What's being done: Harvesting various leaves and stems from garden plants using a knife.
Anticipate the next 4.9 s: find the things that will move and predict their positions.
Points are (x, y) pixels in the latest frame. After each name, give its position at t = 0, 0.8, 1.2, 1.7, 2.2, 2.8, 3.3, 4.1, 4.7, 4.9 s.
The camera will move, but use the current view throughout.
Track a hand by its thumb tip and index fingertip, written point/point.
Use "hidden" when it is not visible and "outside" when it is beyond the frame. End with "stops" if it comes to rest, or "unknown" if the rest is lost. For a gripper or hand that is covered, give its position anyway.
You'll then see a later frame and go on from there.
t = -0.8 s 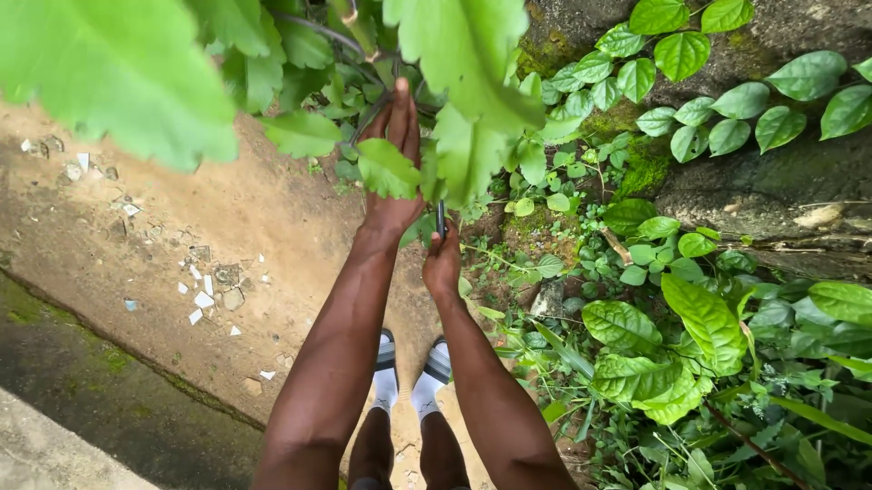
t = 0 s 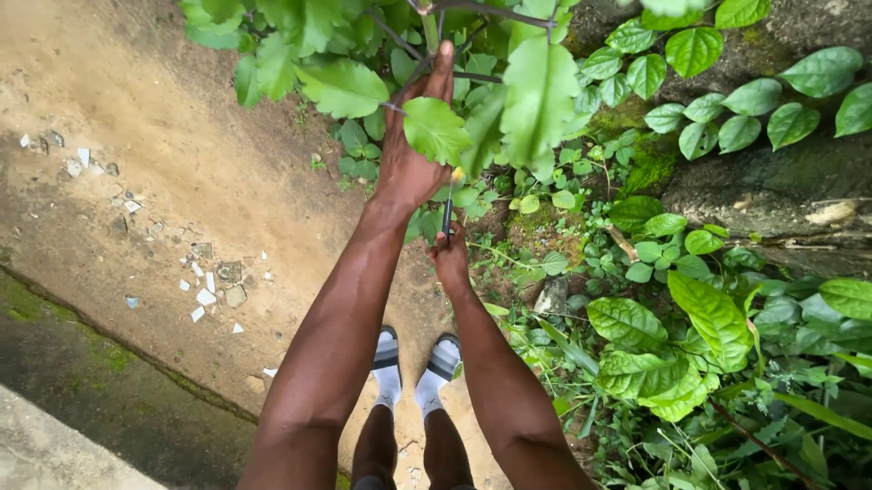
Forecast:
black-handled knife: (448, 212) (454, 220) (476, 208) (457, 206) (457, 218) (445, 259) (441, 305) (436, 362) (526, 462) (538, 487)
left hand: (454, 125)/(444, 49) (541, 163)/(552, 103) (561, 182)/(566, 129) (555, 189)/(562, 144) (563, 215)/(545, 154) (515, 247)/(515, 204) (467, 299)/(447, 261) (440, 374)/(444, 378) (529, 484)/(530, 483) outside
right hand: (438, 230)/(446, 223) (445, 265)/(454, 247) (458, 255)/(456, 247) (447, 250)/(456, 239) (449, 255)/(462, 240) (444, 282)/(457, 264) (441, 338)/(453, 317) (438, 431)/(440, 429) outside outside

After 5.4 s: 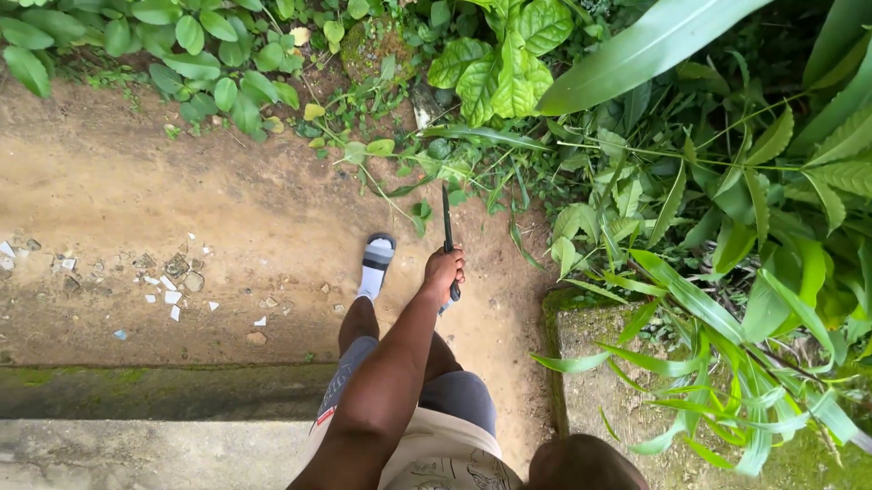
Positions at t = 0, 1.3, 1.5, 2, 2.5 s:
black-handled knife: (448, 237) (506, 326) (530, 359) outside outside
left hand: (461, 251)/(461, 250) (501, 348)/(497, 348) (507, 389)/(499, 390) (546, 474)/(536, 473) outside
right hand: (610, 453)/(565, 470) (482, 358)/(479, 353) (499, 400)/(492, 399) outside outside

